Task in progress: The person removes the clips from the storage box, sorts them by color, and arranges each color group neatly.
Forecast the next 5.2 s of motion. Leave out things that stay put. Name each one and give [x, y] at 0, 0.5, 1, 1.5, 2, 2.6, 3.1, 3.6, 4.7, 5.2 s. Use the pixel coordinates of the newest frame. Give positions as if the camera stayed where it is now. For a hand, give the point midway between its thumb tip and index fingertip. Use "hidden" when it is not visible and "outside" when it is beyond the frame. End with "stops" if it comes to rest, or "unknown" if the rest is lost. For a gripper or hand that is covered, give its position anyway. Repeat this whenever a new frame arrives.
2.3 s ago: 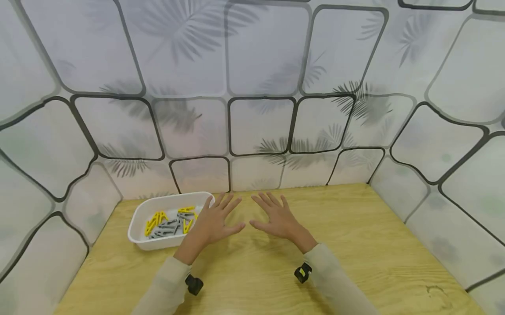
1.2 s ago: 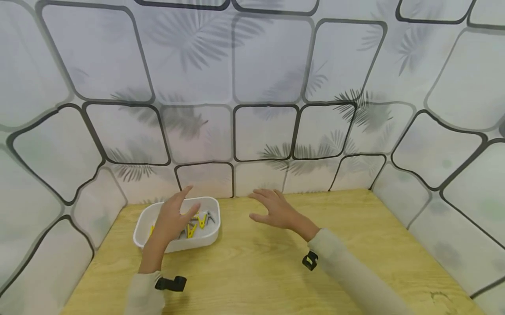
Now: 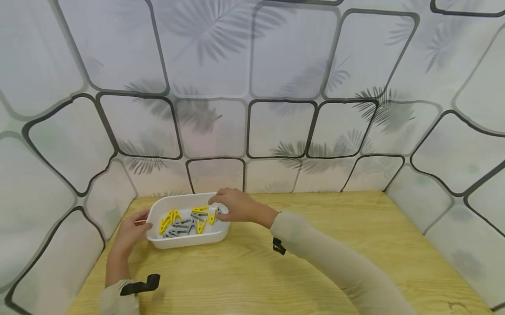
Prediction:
yellow clothespin: [201, 227] [201, 227] [201, 227] [201, 227] [203, 230] [203, 230] [207, 226] [217, 217] [261, 206] [287, 202]
right hand: [213, 210] [208, 216] [204, 222] [202, 226] [204, 227] [205, 227] [210, 223] [222, 216] [261, 209] [287, 204]

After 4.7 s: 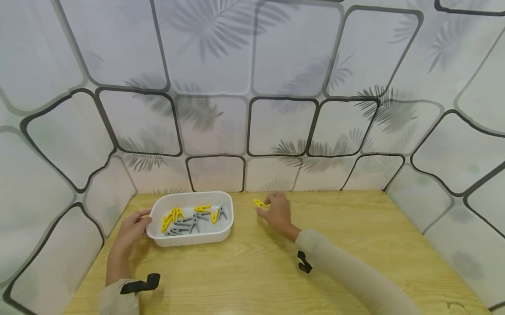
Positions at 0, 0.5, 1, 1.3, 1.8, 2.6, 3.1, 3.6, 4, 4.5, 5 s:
yellow clothespin: [261, 205] [287, 201] [285, 203] [279, 206] [276, 208] stops
right hand: [261, 207] [286, 203] [285, 206] [279, 210] [278, 215] [278, 212] [271, 205] [246, 192] [225, 197] [217, 206] [213, 213]

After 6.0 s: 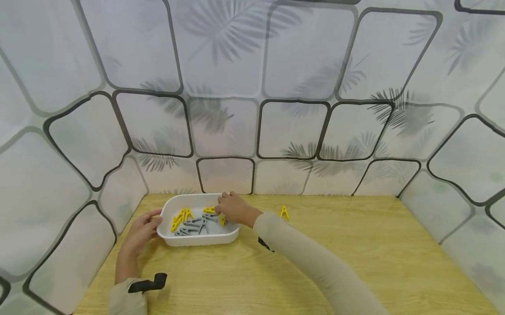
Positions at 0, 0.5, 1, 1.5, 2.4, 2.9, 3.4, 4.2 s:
yellow clothespin: [223, 220] [223, 220] [223, 220] [221, 221] [219, 219] [214, 217] [213, 207] [250, 193]
right hand: [222, 215] [221, 214] [223, 213] [219, 217] [218, 218] [214, 218] [213, 210] [248, 195]

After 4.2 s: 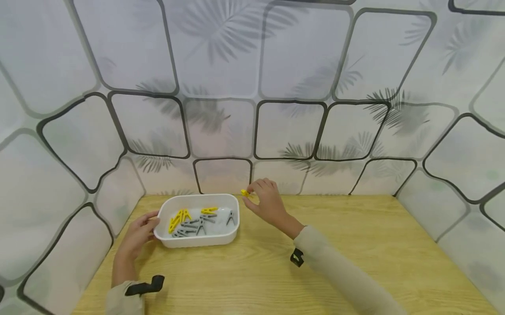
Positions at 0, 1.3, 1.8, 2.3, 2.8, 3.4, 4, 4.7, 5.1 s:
yellow clothespin: [247, 193] [294, 207] [293, 208] [291, 213] stops
right hand: [245, 195] [294, 209] [294, 209] [293, 209] [292, 205] [288, 203] [274, 192] [244, 181] [226, 182]

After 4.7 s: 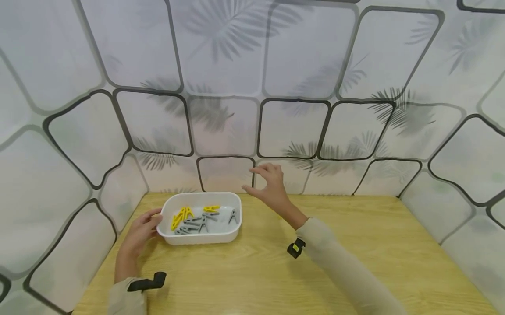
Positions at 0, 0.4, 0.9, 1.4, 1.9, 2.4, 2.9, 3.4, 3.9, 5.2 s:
right hand: [246, 179] [229, 181] [218, 193] [213, 197] [210, 204] [211, 204] [212, 208] [216, 212] [214, 213] [219, 216]

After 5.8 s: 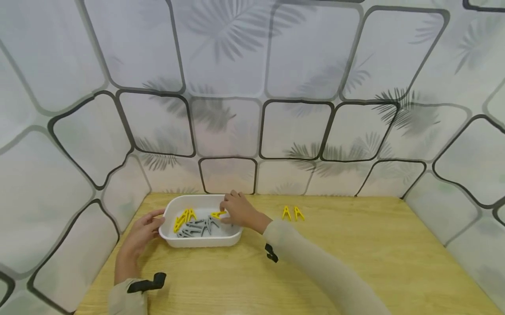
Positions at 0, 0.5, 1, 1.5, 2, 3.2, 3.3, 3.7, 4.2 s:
yellow clothespin: [219, 214] [224, 206] [264, 195] [297, 194] [312, 193] [309, 212] stops
right hand: [221, 217] [227, 210] [266, 200] [298, 200] [311, 198] [311, 213] [311, 212] [302, 199] unknown

